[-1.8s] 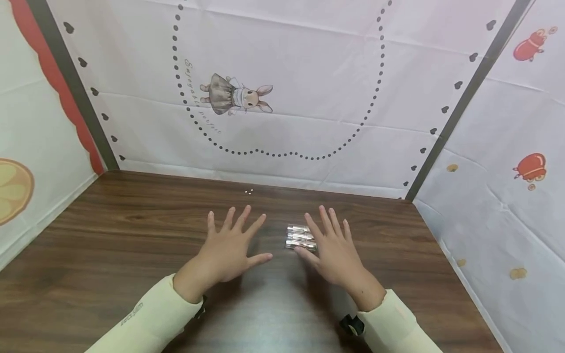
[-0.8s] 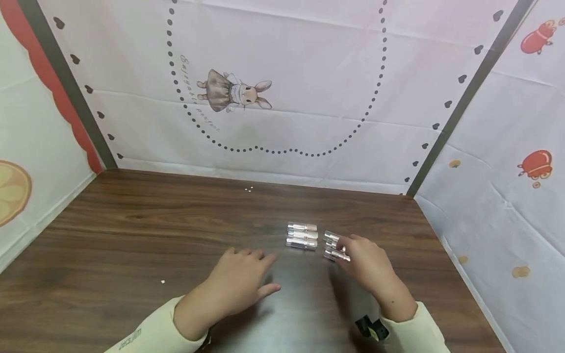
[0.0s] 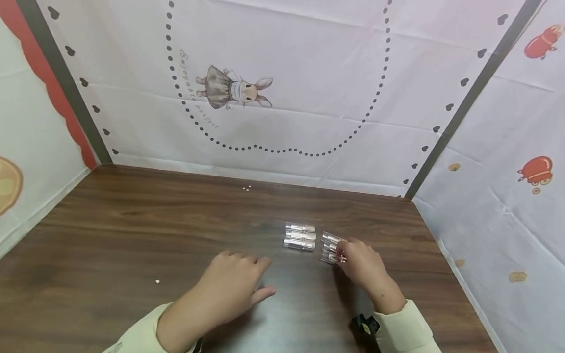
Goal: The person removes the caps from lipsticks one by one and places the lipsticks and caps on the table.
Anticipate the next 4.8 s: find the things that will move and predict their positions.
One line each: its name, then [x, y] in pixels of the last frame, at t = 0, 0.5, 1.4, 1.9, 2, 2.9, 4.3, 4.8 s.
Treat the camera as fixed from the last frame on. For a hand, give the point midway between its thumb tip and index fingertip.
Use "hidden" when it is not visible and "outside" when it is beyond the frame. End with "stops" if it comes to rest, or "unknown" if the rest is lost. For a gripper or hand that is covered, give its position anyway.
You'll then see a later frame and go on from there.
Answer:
silver lipstick tube: [336, 259] [328, 267] [297, 284] [295, 286] stops
clear lipstick cap: [327, 257] [320, 265] [285, 282] [282, 284] stops
left hand: [259, 277] [262, 277] [271, 280] [271, 284] stops
right hand: [327, 259] [321, 267] [287, 285] [281, 287] stops

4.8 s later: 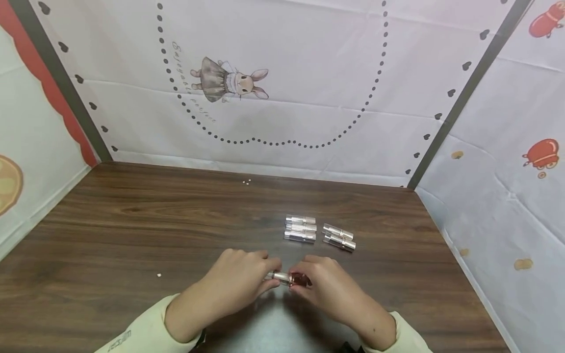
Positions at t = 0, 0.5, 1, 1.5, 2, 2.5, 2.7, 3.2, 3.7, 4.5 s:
silver lipstick tube: [290, 278] [293, 278] [296, 276] [289, 266] [288, 264] stops
clear lipstick cap: [277, 276] [274, 274] [271, 273] [265, 267] [267, 260] [270, 264] stops
left hand: [267, 277] [263, 272] [258, 271] [255, 267] [256, 264] [259, 265] [259, 264] [261, 267] stops
right hand: [278, 283] [281, 281] [283, 277] [278, 270] [275, 267] [273, 267] [273, 266] [272, 267] [273, 266] [332, 244]

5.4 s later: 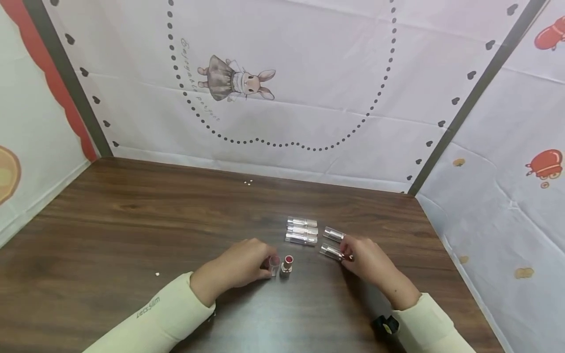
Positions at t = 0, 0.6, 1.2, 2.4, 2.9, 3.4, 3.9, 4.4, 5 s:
silver lipstick tube: [338, 255] [333, 258] [318, 251] [303, 248] [304, 247] [302, 251] [294, 264] stops
clear lipstick cap: [328, 251] [323, 255] [306, 247] [291, 244] [291, 243] [288, 248] [282, 264] stops
left hand: [262, 269] [263, 269] [263, 270] [264, 268] [261, 262] [273, 253] [275, 264] stops
right hand: [330, 255] [326, 258] [309, 253] [295, 251] [296, 250] [294, 254] [285, 266] [283, 267] [284, 271]

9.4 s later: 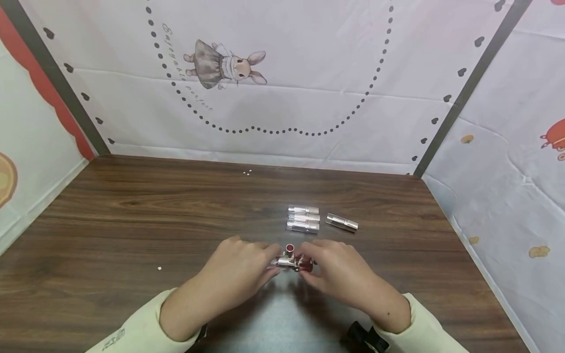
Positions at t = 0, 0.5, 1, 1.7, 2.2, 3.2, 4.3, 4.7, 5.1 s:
clear lipstick cap: [278, 262] [275, 263] [275, 264] [274, 263] [272, 265] [273, 271] stops
left hand: [267, 263] [267, 264] [262, 261] [261, 263] [261, 263] [261, 270] [259, 273] [261, 270] [262, 268]
right hand: [287, 265] [291, 268] [292, 266] [292, 269] [285, 271] [283, 276] stops

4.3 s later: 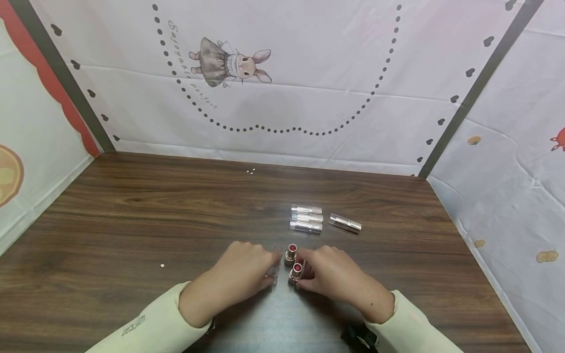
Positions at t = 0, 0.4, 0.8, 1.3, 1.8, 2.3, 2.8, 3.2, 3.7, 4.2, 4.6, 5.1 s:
silver lipstick with clear cap: [345, 223] [345, 223] [345, 223] [345, 223] [345, 223] [342, 222] [342, 223] [342, 225] [333, 232] [312, 244] [299, 250] [297, 253]
left hand: [261, 272] [263, 270] [265, 267] [265, 265] [264, 266] [264, 267] [267, 265] [267, 265] [268, 263] [273, 250] stops
right hand: [286, 275] [292, 279] [290, 277] [289, 276] [305, 255] [331, 224] [336, 225] [334, 227] [322, 235] [301, 247] [289, 252] [285, 256]

